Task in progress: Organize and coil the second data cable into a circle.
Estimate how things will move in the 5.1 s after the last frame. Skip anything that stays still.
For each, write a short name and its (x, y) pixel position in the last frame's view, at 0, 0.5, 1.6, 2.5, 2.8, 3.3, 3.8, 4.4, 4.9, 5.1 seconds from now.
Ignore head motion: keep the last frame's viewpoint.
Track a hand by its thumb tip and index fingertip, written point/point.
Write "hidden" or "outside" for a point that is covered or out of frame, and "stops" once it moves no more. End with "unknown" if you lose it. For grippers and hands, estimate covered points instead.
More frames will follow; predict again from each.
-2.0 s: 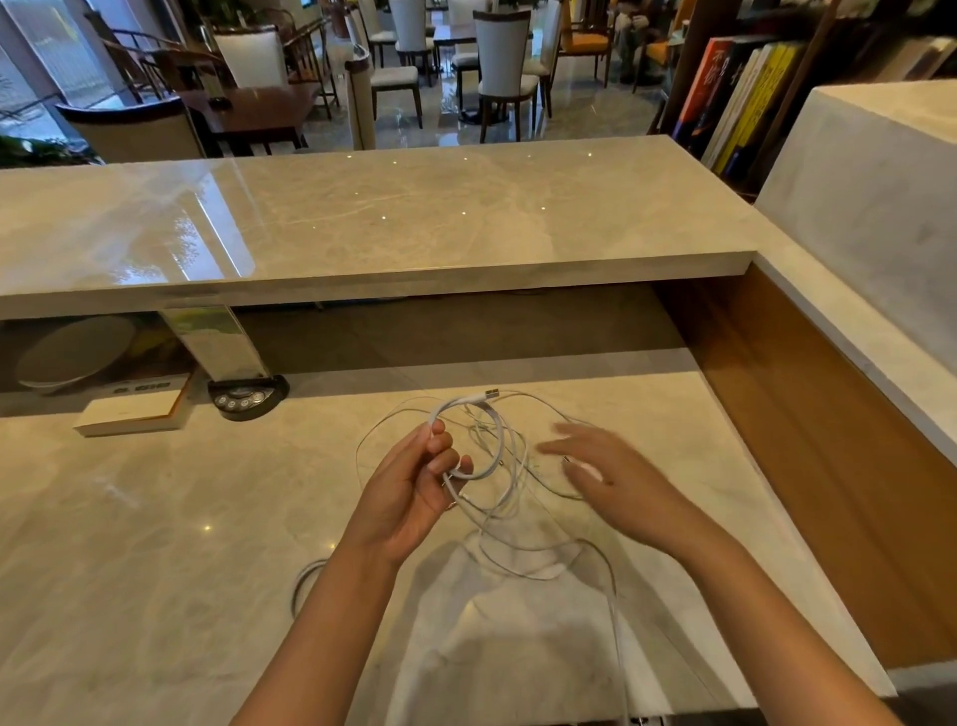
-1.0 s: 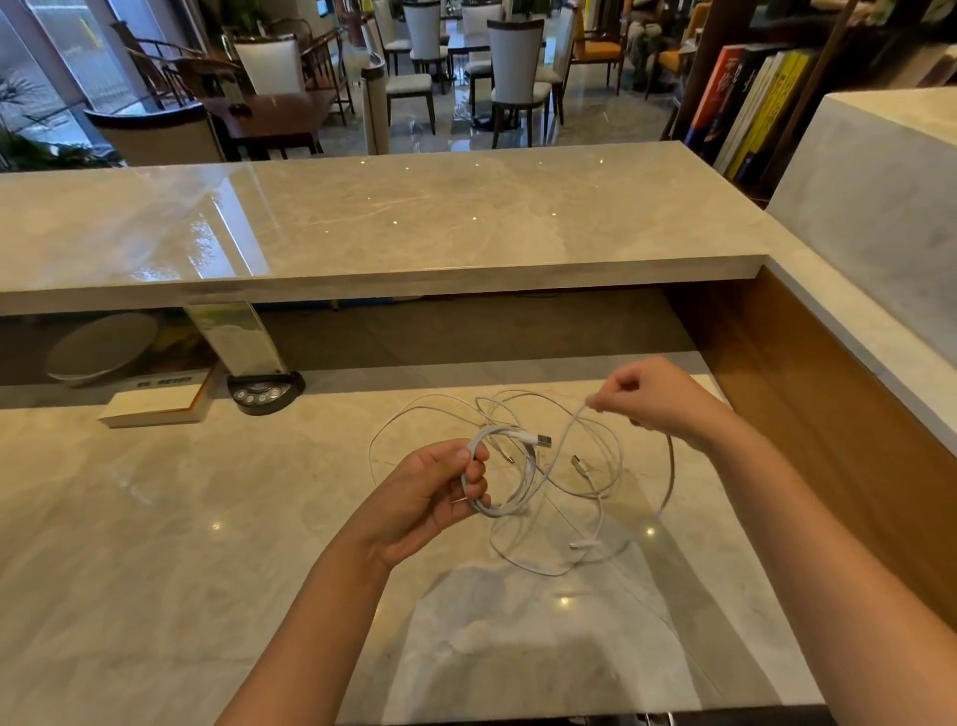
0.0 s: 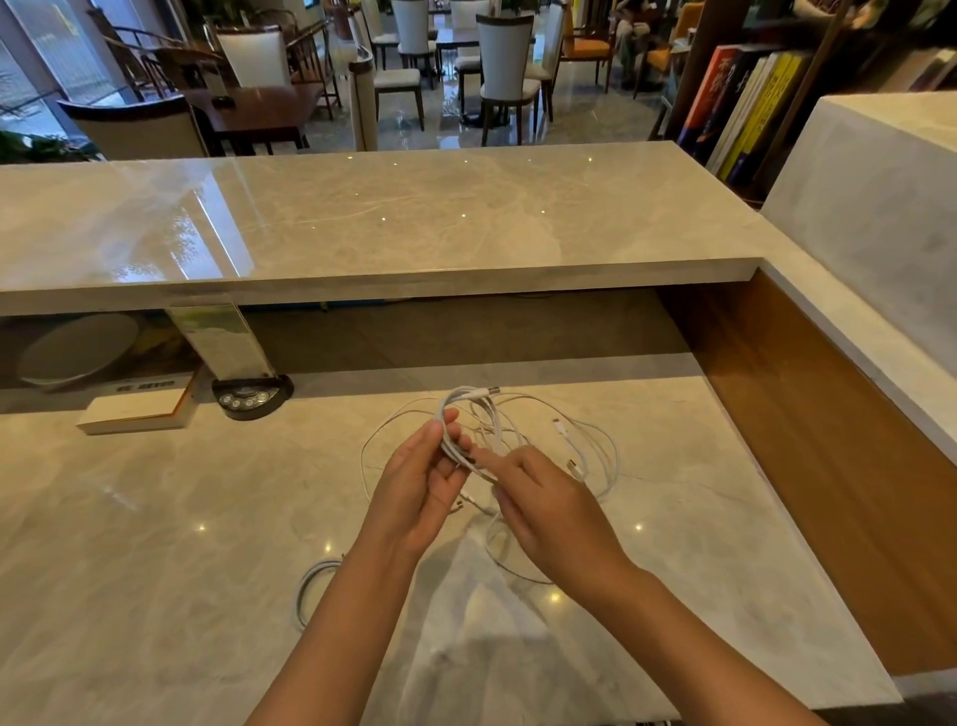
white data cable: (476, 431) (500, 444) (543, 474) (549, 492) (544, 493) (534, 495) (526, 510) (518, 507) (428, 550) (357, 588)
left hand: (441, 421)/(462, 411) (458, 431)/(477, 426) (494, 452)/(512, 451) (506, 457)/(536, 457) (503, 453)/(535, 449) (499, 450)/(521, 441) (488, 441)/(506, 439) (477, 483)/(497, 458) (405, 536)/(412, 513) (340, 576)/(346, 550)
right hand: (497, 490)/(475, 452) (574, 460)/(578, 444) (552, 474)/(530, 465) (573, 454)/(553, 459) (527, 462)/(509, 423) (526, 449)/(529, 445) (533, 481)/(542, 474) (532, 468)/(525, 483) (458, 522)/(454, 514) (398, 549)/(397, 539)

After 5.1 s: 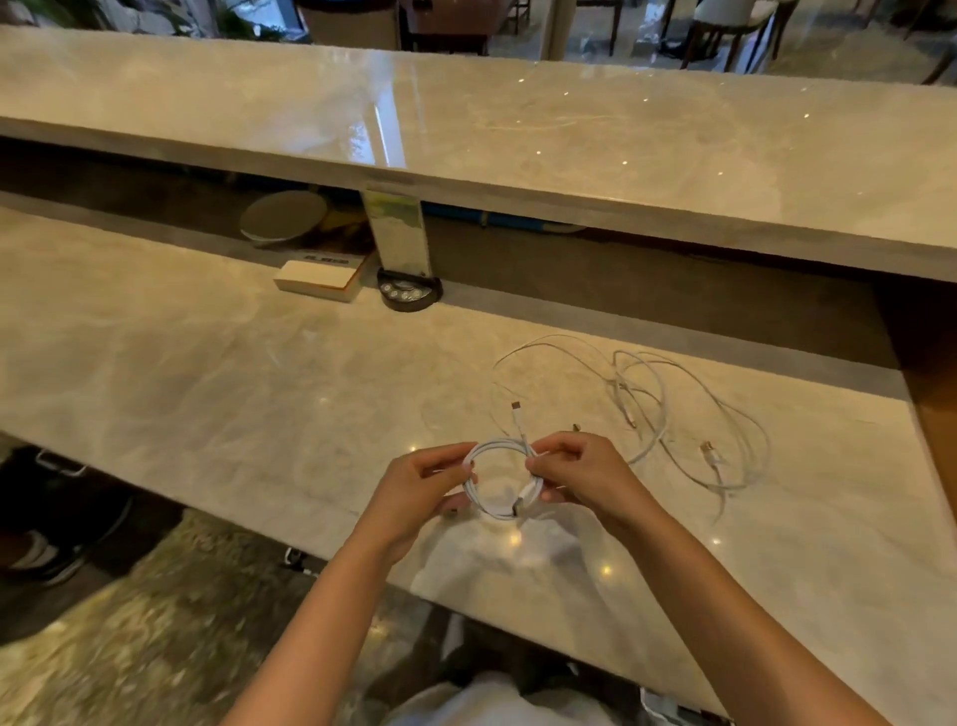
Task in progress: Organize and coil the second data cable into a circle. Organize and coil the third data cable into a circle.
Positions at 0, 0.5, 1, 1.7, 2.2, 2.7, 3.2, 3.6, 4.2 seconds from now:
white data cable: (502, 477) (428, 467) (421, 470) (483, 457) stops
white data cable: (636, 427) (636, 427) (636, 427) (636, 427) (699, 446) (787, 307) (703, 269) (730, 319) (761, 387)
left hand: (468, 467)/(476, 446) (414, 465)/(420, 453) (412, 464)/(412, 447) (596, 548)/(621, 488) (672, 457)/(675, 454) (732, 334)/(735, 347) (654, 258)/(698, 251) (705, 312)/(734, 314) (717, 362)/(749, 375)
right hand: (524, 463)/(523, 454) (472, 455)/(465, 455) (462, 456)/(467, 455) (665, 550)/(662, 535) (720, 462)/(712, 464) (799, 317)/(790, 316) (794, 370)/(771, 364) (733, 386)/(719, 389) (769, 364)/(769, 353)

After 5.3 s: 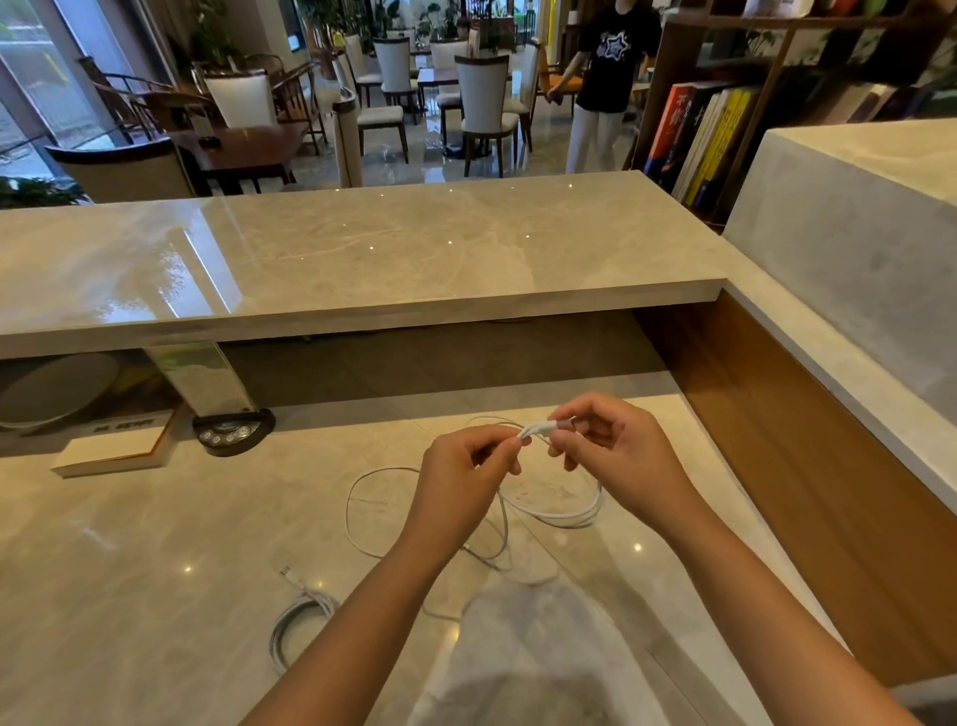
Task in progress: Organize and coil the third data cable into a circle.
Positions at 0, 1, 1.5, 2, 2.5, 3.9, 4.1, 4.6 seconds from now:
white data cable: (541, 457) (553, 471) (487, 435) (481, 434) (486, 447) (459, 449) (477, 462) (466, 452)
left hand: (514, 433)/(533, 438) (530, 463)/(555, 471) (457, 397)/(480, 396) (439, 399)/(459, 403) (458, 429)/(477, 436) (424, 417)/(439, 424) (444, 434)/(463, 445) (450, 442)/(474, 442)
right hand: (544, 432)/(546, 418) (600, 420)/(591, 413) (536, 556)/(544, 590) (591, 452)/(597, 473) (520, 394)/(494, 396) (562, 426)/(582, 445) (540, 385)/(551, 404) (467, 489)/(465, 475)

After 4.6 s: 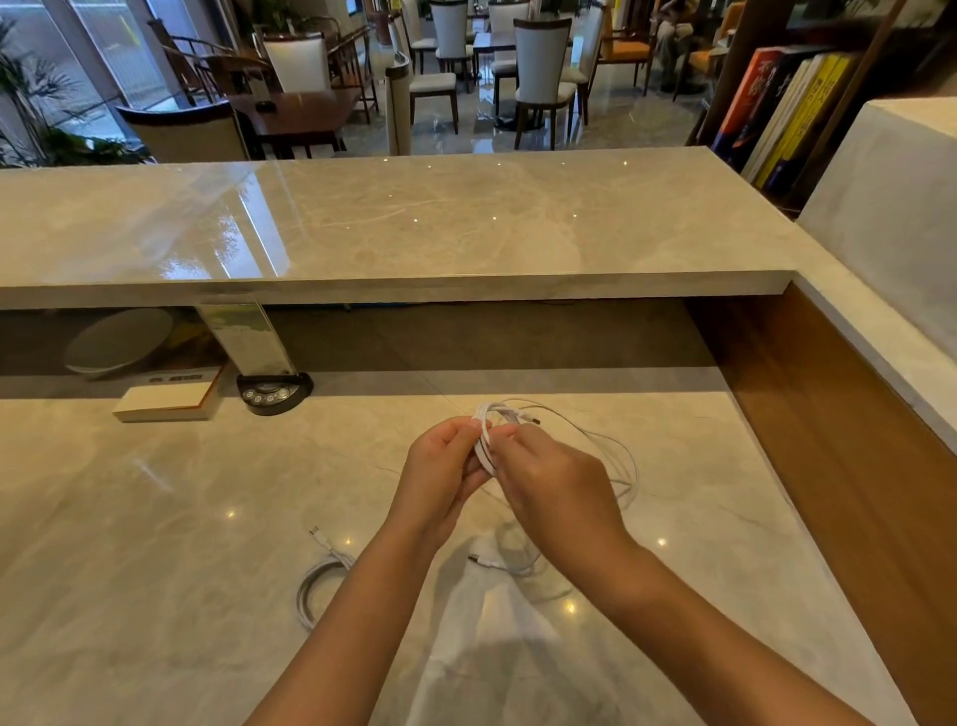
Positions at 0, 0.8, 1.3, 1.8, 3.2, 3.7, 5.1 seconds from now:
white data cable: (496, 434) (532, 455) (543, 447) (482, 383) (514, 447) (520, 452) (541, 439)
left hand: (482, 423)/(506, 425) (505, 428)/(527, 436) (512, 430)/(536, 436) (447, 385)/(466, 374) (476, 435)/(494, 428) (481, 443)/(499, 439) (498, 431)/(517, 425)
right hand: (496, 472)/(495, 457) (545, 412)/(526, 424) (551, 400)/(537, 406) (535, 475)/(503, 501) (564, 478)/(539, 488) (544, 467)/(532, 442) (694, 405)/(687, 386)

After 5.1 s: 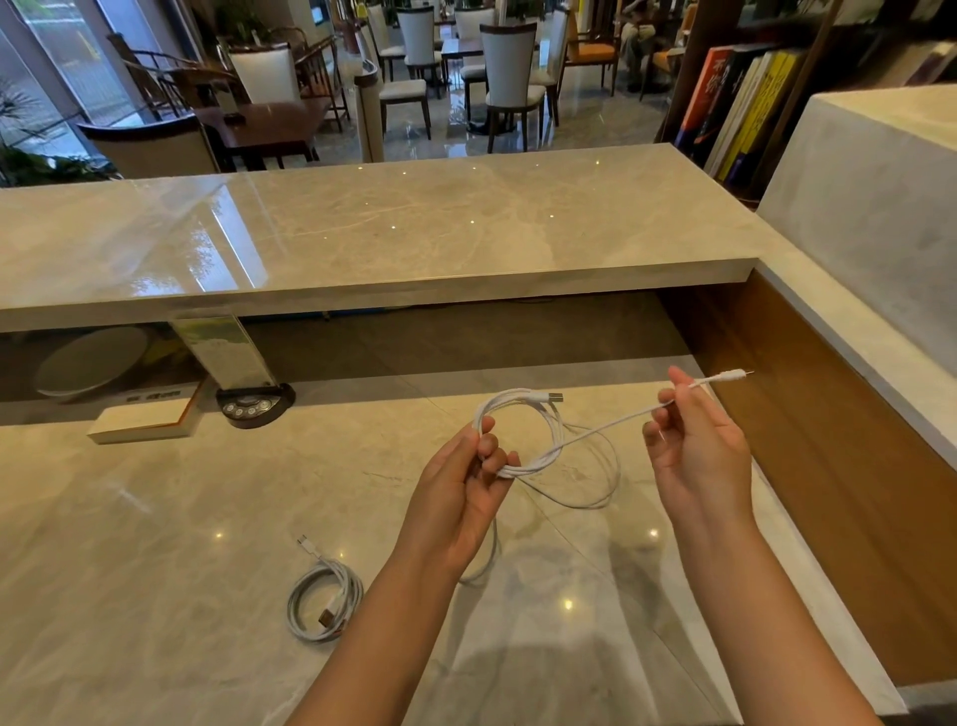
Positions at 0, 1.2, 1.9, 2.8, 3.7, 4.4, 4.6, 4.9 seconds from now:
white data cable: (520, 433) (536, 453) (528, 478) (518, 465) (521, 476) (506, 492) (508, 499) (513, 505)
left hand: (478, 428)/(496, 420) (496, 436)/(518, 430) (505, 443)/(530, 450) (476, 451)/(505, 448) (496, 452)/(515, 470) (478, 462)/(501, 465) (484, 468)/(509, 469) (487, 477)/(509, 450)
right hand: (665, 391)/(656, 373) (549, 428)/(516, 432) (524, 411)/(526, 412) (578, 410)/(561, 416) (551, 450)/(527, 455) (507, 472)/(514, 451) (503, 456)/(514, 453) (521, 457)/(528, 479)

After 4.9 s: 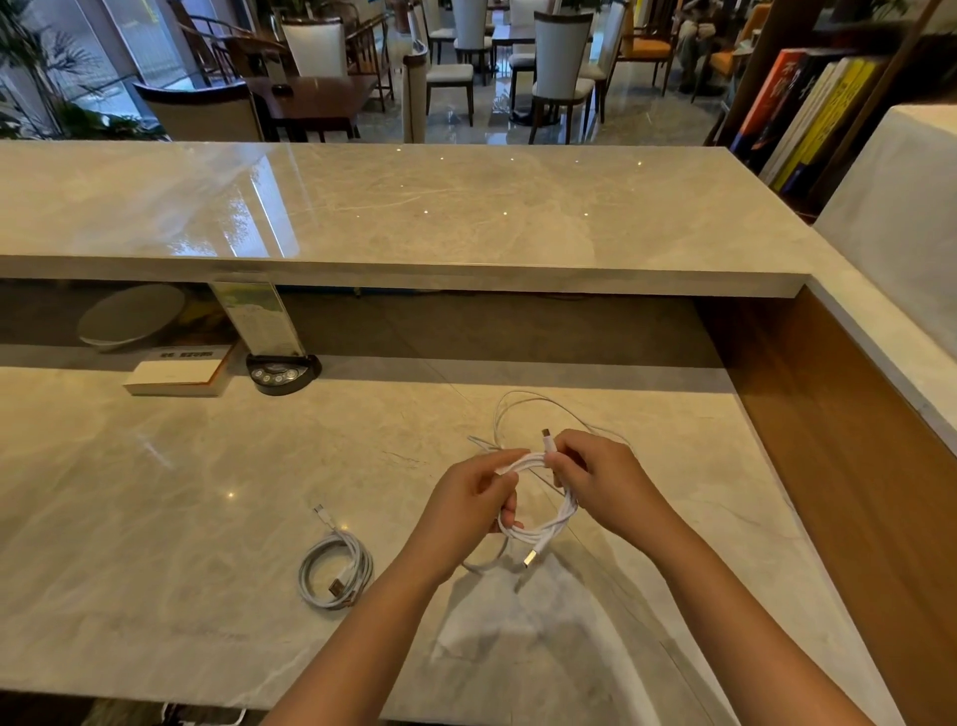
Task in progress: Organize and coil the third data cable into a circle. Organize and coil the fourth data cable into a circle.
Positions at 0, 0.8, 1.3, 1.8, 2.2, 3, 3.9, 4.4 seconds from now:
white data cable: (535, 498) (519, 511) (342, 532) (284, 551) (291, 562) (287, 573) (349, 551) (349, 551)
thin white data cable: (526, 416) (526, 416) (526, 416) (526, 416) (526, 416) (526, 416) (515, 432) (587, 342)
left hand: (510, 468)/(535, 444) (483, 503)/(504, 512) (328, 540)/(341, 513) (291, 560)/(304, 535) (300, 562)/(315, 539) (305, 544)/(305, 527) (511, 494)/(519, 470) (529, 391)/(552, 379)
right hand: (545, 452)/(551, 475) (535, 482)/(533, 499) (394, 518)/(391, 511) (358, 535)/(353, 533) (362, 547)/(361, 548) (369, 542)/(376, 530) (553, 517)/(546, 512) (563, 435)/(566, 398)

